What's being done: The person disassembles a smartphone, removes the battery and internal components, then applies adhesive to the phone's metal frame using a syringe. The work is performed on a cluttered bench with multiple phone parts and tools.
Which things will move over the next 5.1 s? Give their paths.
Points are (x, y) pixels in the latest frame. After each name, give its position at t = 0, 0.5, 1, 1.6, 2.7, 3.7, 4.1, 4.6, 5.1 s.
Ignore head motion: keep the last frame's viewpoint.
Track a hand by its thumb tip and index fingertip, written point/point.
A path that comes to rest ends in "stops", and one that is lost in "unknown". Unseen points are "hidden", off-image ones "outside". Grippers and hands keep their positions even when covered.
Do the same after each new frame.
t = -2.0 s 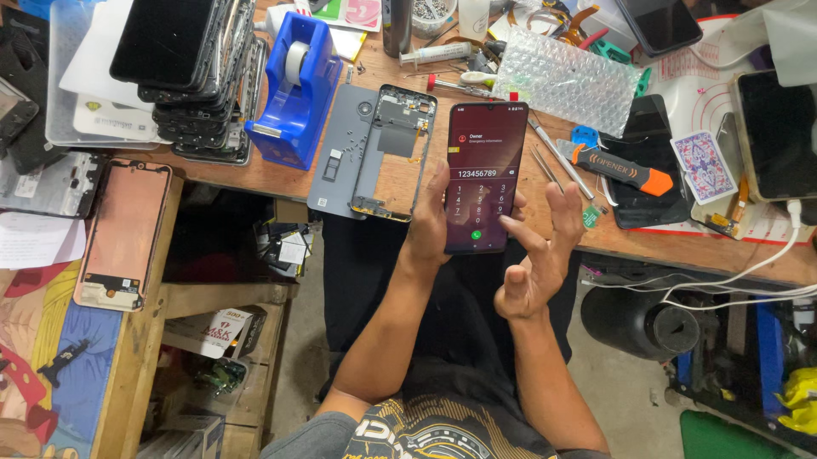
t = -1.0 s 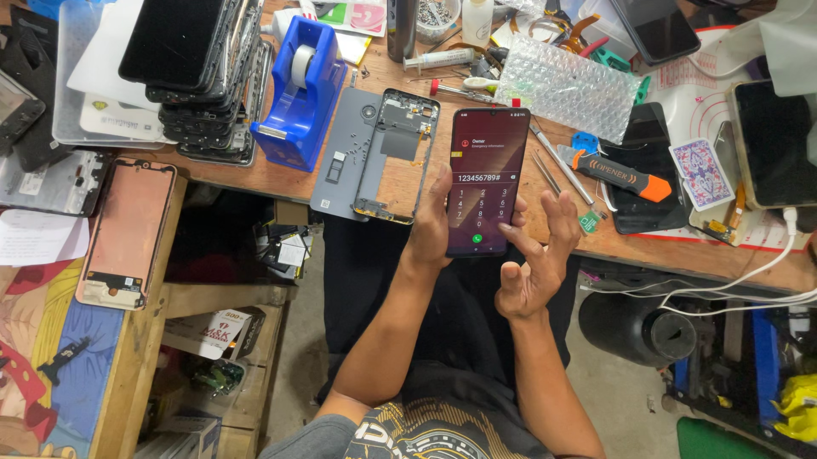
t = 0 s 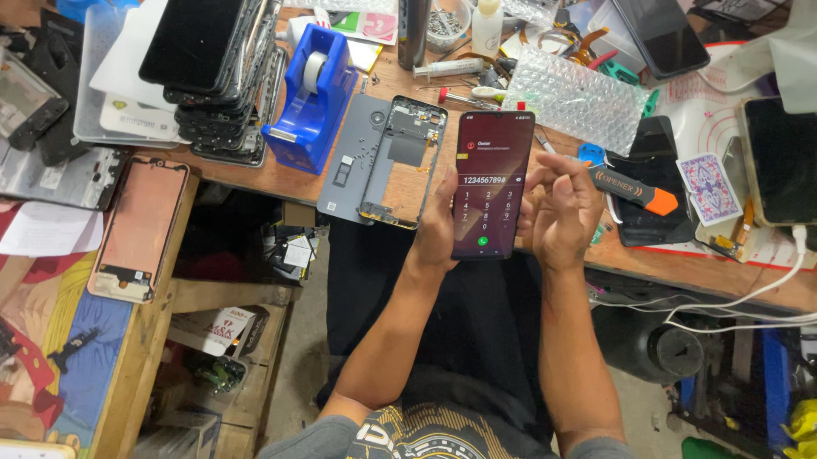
smartphone body with metal frame: (492, 185) (512, 170) (497, 182) (493, 179) (495, 171) (494, 173) (483, 198) (487, 207) (489, 215)
yellow-edged phone battery: hidden hidden hidden hidden hidden hidden (482, 217) (484, 225) (484, 234)
phone display panel with orange flex cable: (492, 185) (512, 170) (497, 182) (493, 179) (495, 171) hidden hidden hidden hidden
left hand: (449, 165)/(493, 163) (474, 153)/(503, 146) (458, 165)/(491, 159) (454, 164)/(491, 159) (447, 154)/(514, 142) (483, 182)/(499, 163) (445, 193)/(511, 185) (444, 202)/(515, 199) (449, 209)/(520, 205)
right hand: (566, 183)/(545, 161) (547, 167)/(548, 167) (527, 178)/(530, 177) (552, 177)/(544, 168) (546, 205)/(515, 187) (483, 236)/(505, 199) (520, 193)/(535, 185) (522, 186)/(529, 176) (528, 191)/(532, 190)

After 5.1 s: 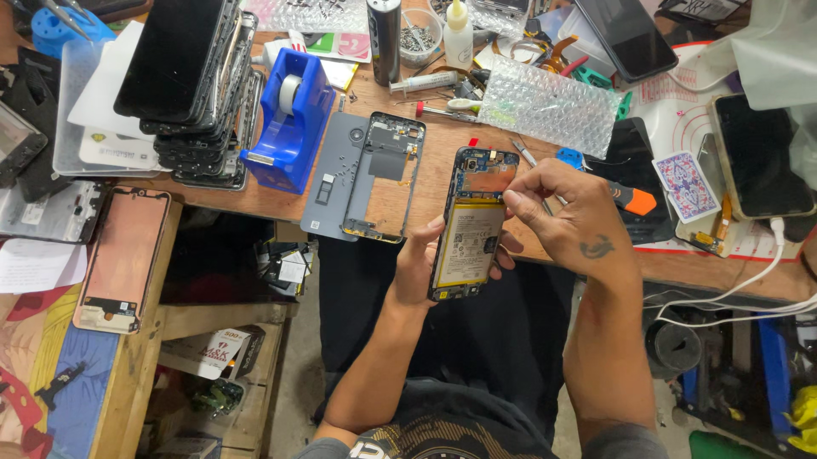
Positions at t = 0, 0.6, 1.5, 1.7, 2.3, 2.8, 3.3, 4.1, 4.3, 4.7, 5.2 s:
smartphone body with metal frame: (474, 223) (452, 214) (448, 218) (449, 219) (420, 203) (434, 212) (446, 219) (472, 231) (475, 234) (481, 240) (479, 241)
yellow-edged phone battery: (470, 242) (454, 232) (453, 236) (455, 238) (469, 234) (561, 99) (552, 108) stops
left hand: (433, 220)/(504, 212) (412, 220)/(468, 185) (404, 207)/(476, 192) (407, 213)/(467, 198) (397, 222)/(440, 184) (386, 204)/(460, 182) (403, 210)/(475, 191) (427, 225)/(494, 218) (432, 229)/(497, 219) (439, 235)/(501, 225) (436, 235)/(497, 224)
right hand: (510, 198)/(515, 196) (483, 237)/(506, 214) (499, 232)/(513, 210) (505, 236)/(516, 214) (468, 257)/(483, 226) (550, 112)/(597, 68) (546, 137)/(584, 101) (485, 212)/(491, 194) (486, 217)/(497, 197) (494, 223)/(510, 206) (494, 227)/(514, 207)

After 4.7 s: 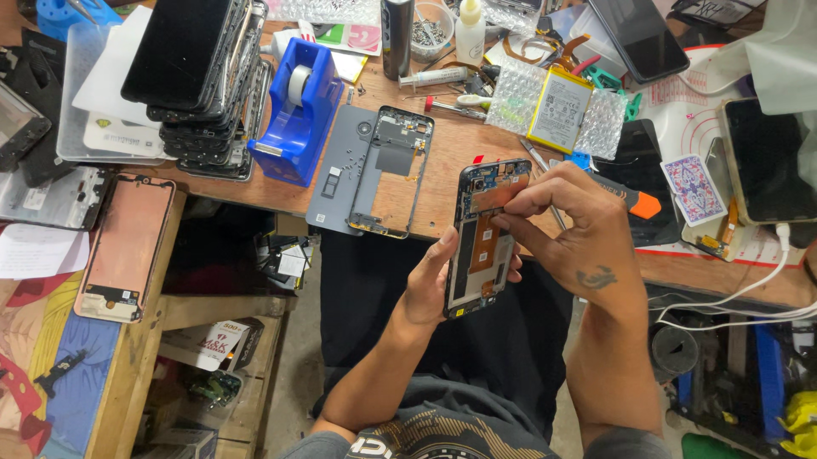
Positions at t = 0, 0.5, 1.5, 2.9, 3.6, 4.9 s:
smartphone body with metal frame: (486, 238) (484, 239) (494, 251) (499, 256) stops
left hand: (444, 231)/(506, 223) (442, 231)/(502, 222) (468, 238)/(513, 239) (481, 242)/(527, 238) stops
right hand: (501, 222)/(517, 204) (501, 226)/(522, 206) (505, 241)/(513, 220) (516, 247)/(526, 226) stops

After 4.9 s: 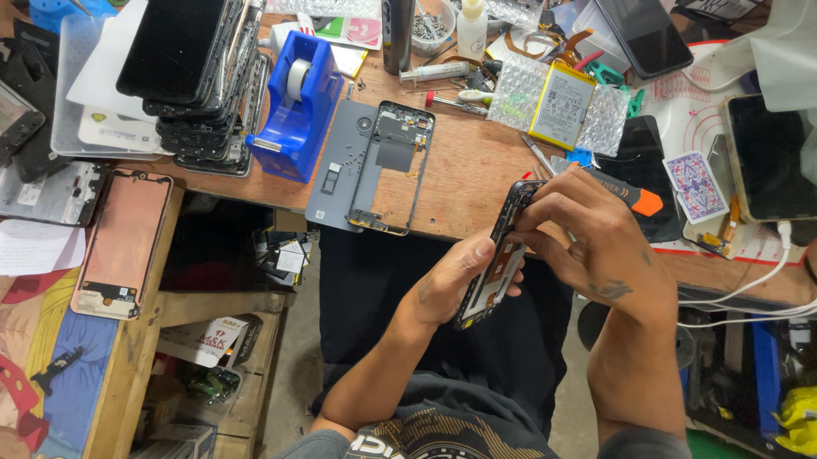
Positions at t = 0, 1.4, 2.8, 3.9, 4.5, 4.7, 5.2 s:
smartphone body with metal frame: (498, 254) (494, 246) (482, 233) (450, 217) stops
left hand: (482, 242)/(526, 232) (465, 232)/(518, 238) (444, 219)/(505, 211) (407, 208)/(476, 189) (403, 208)/(468, 190) (407, 208)/(468, 193) (412, 208)/(474, 196)
right hand: (516, 242)/(528, 226) (505, 231)/(520, 212) (504, 239)/(508, 235) (482, 280)/(495, 263) (480, 283)/(484, 270) (481, 290)/(485, 276) (488, 288)/(491, 274)

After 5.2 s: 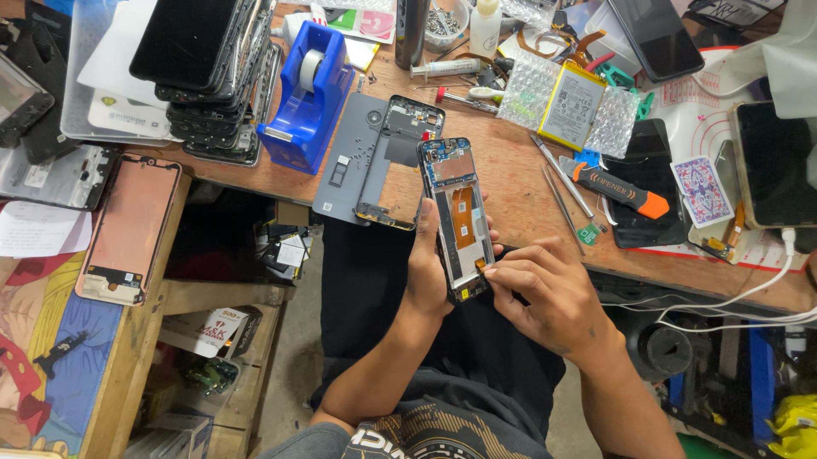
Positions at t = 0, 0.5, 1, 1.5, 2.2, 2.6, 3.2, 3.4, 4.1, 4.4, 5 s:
smartphone body with metal frame: (457, 219) (460, 218) (470, 206) (468, 200) (478, 205) (477, 207) (490, 199) (498, 197) (538, 168) (558, 165) (602, 172)
phone display panel with orange flex cable: hidden hidden hidden (450, 207) (447, 207) (446, 209) (445, 196) (446, 196) (479, 215) (476, 218) (514, 86)
left hand: (418, 204)/(480, 194) (421, 203)/(485, 192) (455, 215)/(481, 196) (457, 235)/(480, 200) (450, 240)/(466, 200) (452, 240)/(466, 201) (445, 235)/(459, 173) (446, 233)/(460, 172) (466, 213)/(497, 218) (443, 202)/(499, 217) (529, 90)/(520, 97)
right hand: (492, 285)/(496, 271) (493, 266)/(504, 254) (481, 293)/(501, 234) (486, 286)/(512, 231) (497, 293)/(524, 256) (500, 294)/(521, 241) (516, 292)/(521, 241) (522, 294)/(519, 245) (559, 264)/(558, 223) (575, 263)/(571, 224) (607, 268)/(597, 224)

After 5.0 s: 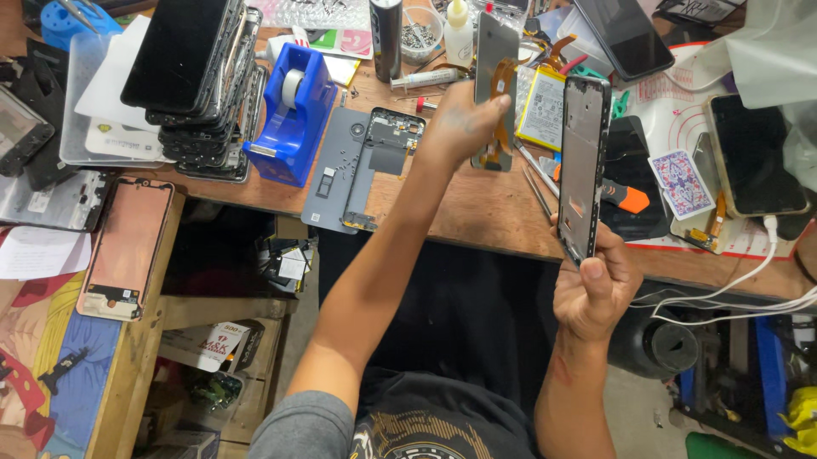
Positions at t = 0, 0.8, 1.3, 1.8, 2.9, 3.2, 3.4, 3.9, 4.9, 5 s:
smartphone body with metal frame: (582, 170) (575, 176) (572, 176) (548, 182) (468, 212) (485, 213) (480, 208) stops
left hand: (510, 95)/(502, 102) (511, 98)/(475, 56) (504, 113)/(479, 75) (520, 217)/(494, 144) (457, 235)/(458, 228) (467, 254)/(472, 239) (467, 258)/(467, 242) (468, 259)/(470, 243) (439, 267)/(444, 261) (456, 267)/(456, 264)
right hand: (593, 264)/(582, 221) (590, 270)/(569, 228) (623, 258)/(569, 205) (609, 249)/(550, 204) (477, 265)/(504, 192) (503, 255)/(518, 184) (501, 250)/(511, 178) (500, 247)/(502, 174) (510, 220)/(524, 181) (517, 211)/(531, 182)

